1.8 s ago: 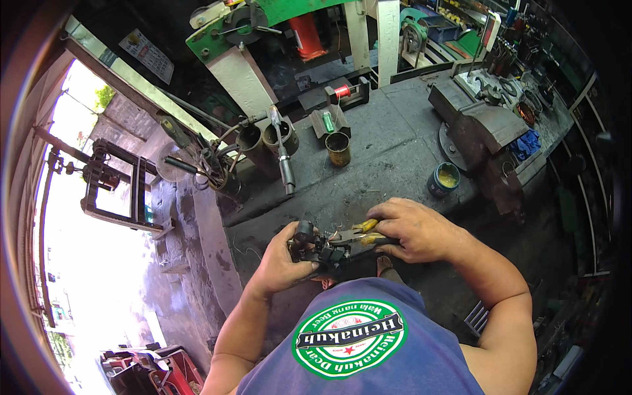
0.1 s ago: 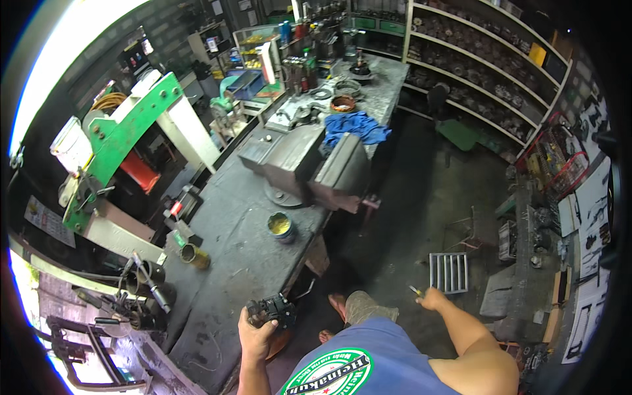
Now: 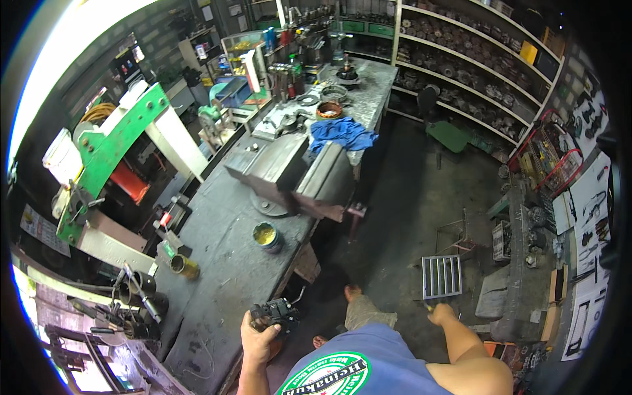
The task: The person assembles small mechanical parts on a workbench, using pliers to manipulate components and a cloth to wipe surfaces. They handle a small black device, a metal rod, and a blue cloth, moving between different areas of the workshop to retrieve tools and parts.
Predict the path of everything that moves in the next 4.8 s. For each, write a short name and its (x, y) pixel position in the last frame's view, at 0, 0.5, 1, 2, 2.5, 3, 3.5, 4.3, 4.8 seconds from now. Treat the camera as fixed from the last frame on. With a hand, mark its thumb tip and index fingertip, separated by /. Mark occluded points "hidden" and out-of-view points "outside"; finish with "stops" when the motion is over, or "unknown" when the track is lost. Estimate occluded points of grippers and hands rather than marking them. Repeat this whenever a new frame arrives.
black alternator rectifier assembly: (274, 315) (399, 177) (363, 117) (358, 106) stops
yellow-handled pliers: (429, 307) (447, 283) (468, 257) (398, 131) (367, 121) (390, 144) (422, 183) (464, 312) (429, 353)
blue cloth: (342, 134) (342, 134) (342, 134) (334, 119) (376, 115) (383, 134) (459, 187) (487, 292) (461, 269)
left hand: (279, 326)/(266, 309) (391, 188)/(385, 180) (359, 117)/(359, 118) (327, 135)/(323, 137) (361, 132)/(347, 119) (400, 139)/(366, 147) (435, 191)/(442, 201) (482, 296)/(489, 299) (452, 270)/(457, 268)
right hand: (426, 317)/(437, 313) (445, 287)/(450, 292) (464, 258)/(470, 266) (403, 133)/(406, 134) (374, 119)/(357, 119) (398, 154)/(383, 163) (432, 175)/(439, 188) (461, 319)/(467, 320) (435, 354)/(428, 364)

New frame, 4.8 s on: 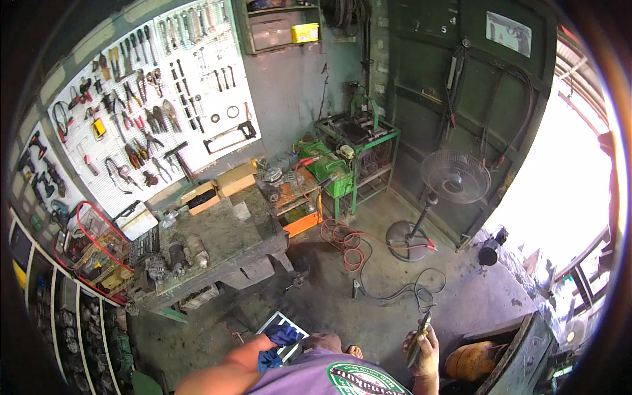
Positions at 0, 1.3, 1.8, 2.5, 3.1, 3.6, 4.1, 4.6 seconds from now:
yellow-handled pliers: (419, 338) outside hidden hidden hidden hidden hidden hidden
blue cloth: (278, 343) hidden hidden hidden hidden hidden hidden (260, 376)
right hand: (421, 337)/(419, 323) outside unknown

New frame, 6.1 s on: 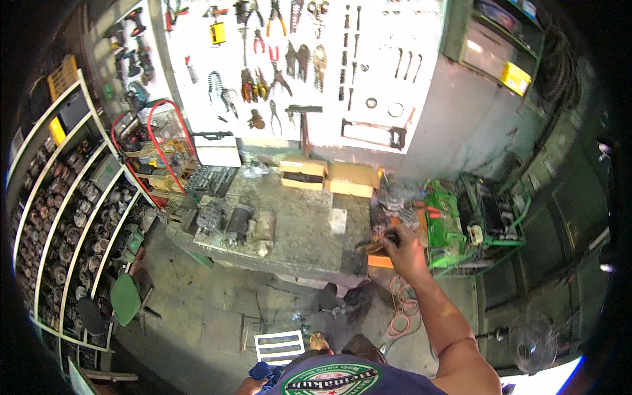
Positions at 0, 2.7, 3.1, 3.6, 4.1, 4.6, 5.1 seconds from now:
blue cloth: (265, 374) outside outside hidden hidden hidden hidden
left hand: (272, 369)/(264, 372) outside outside unknown
right hand: (382, 242)/(386, 234) outside outside unknown

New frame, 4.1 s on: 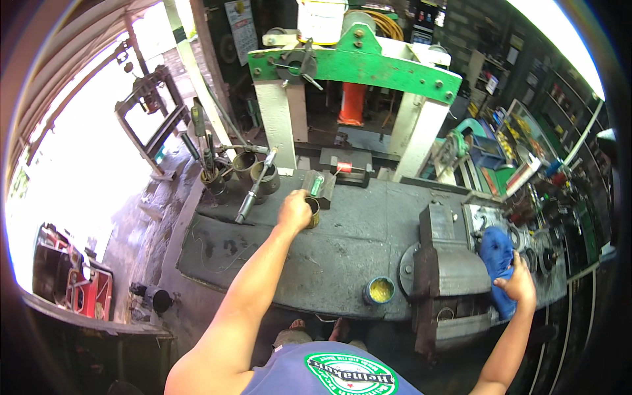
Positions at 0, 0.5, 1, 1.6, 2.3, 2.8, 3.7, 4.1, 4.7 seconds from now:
blue cloth: (499, 265) (484, 258) stops
red solder spool: (344, 168) (344, 168) (344, 168) (341, 168) (346, 168) (348, 167) (355, 172) (358, 173) (352, 172)
silver solder wire strand: hidden hidden (341, 226) (320, 233) (327, 245) (327, 237) (328, 253) (346, 236) (335, 239)
left hand: (302, 203)/(306, 195) (283, 226)/(280, 223) (316, 244)/(321, 240) (333, 170)/(340, 160) (340, 170)/(347, 161) (343, 167)/(349, 157) (348, 175)/(351, 166) (351, 174)/(356, 167) (344, 174)/(350, 164)
right hand: (499, 283)/(516, 250) (437, 304)/(461, 258) (334, 230)/(331, 229) (310, 299)/(309, 292) (308, 330)/(311, 321) (302, 328)/(305, 320) (315, 321)/(311, 312) (328, 300)/(327, 295) (327, 304)/(328, 293)

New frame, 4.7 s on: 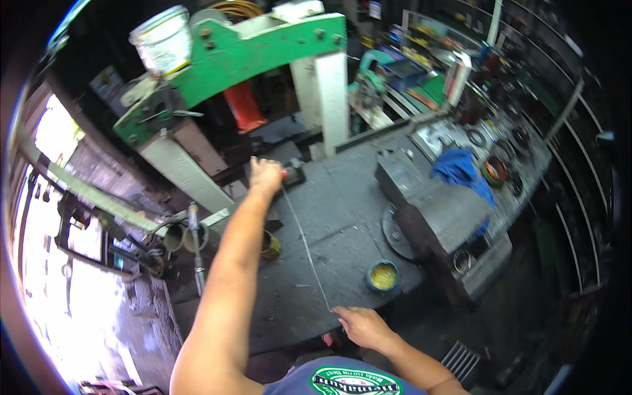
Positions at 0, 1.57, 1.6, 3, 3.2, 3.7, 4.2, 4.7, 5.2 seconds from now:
silver solder wire strand: (307, 252) (298, 242) (297, 241) (301, 238) (300, 234) (295, 224) (293, 215) (293, 211) (290, 205)
right hand: (341, 320)/(335, 308) (330, 304)/(329, 298) (329, 303)/(329, 297) (331, 288)/(329, 282) (329, 284)/(327, 279) (322, 269)/(320, 268) (320, 256)/(317, 254) (316, 241)/(314, 244) (304, 227)/(306, 232)

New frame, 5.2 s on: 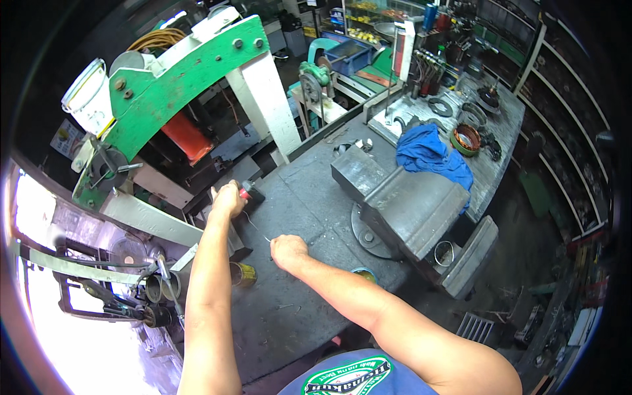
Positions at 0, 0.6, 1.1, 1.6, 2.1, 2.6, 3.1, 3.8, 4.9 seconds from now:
silver solder wire strand: (256, 226) (253, 216) (251, 208) hidden hidden hidden hidden hidden hidden
yellow tin can: (243, 276) (243, 276) (243, 276) (243, 276) (266, 257) (245, 222) stops
blue tub of yellow paste: (363, 276) (363, 276) (363, 276) (363, 276) (363, 276) (363, 276) (363, 276) (274, 204) (271, 215)
metal V-block with green lighter: (229, 245) (229, 245) (229, 245) (229, 245) (229, 245) (227, 243) (215, 247) (217, 237) (217, 237)
left hand: (245, 200)/(238, 190) (246, 205)/(242, 192) (248, 206)/(241, 192) (249, 206)/(237, 187) (258, 302)/(241, 294) (232, 245)/(232, 247) (212, 254)/(214, 255) (294, 331)/(273, 318) (246, 353)/(240, 352)
right hand: (274, 246)/(278, 250) (262, 230)/(269, 234) (256, 218)/(261, 220) (263, 271)/(263, 245) (267, 268)/(277, 238) (262, 240)/(269, 205) (372, 312)/(384, 278) (278, 218)/(292, 175) (396, 344)/(392, 332)

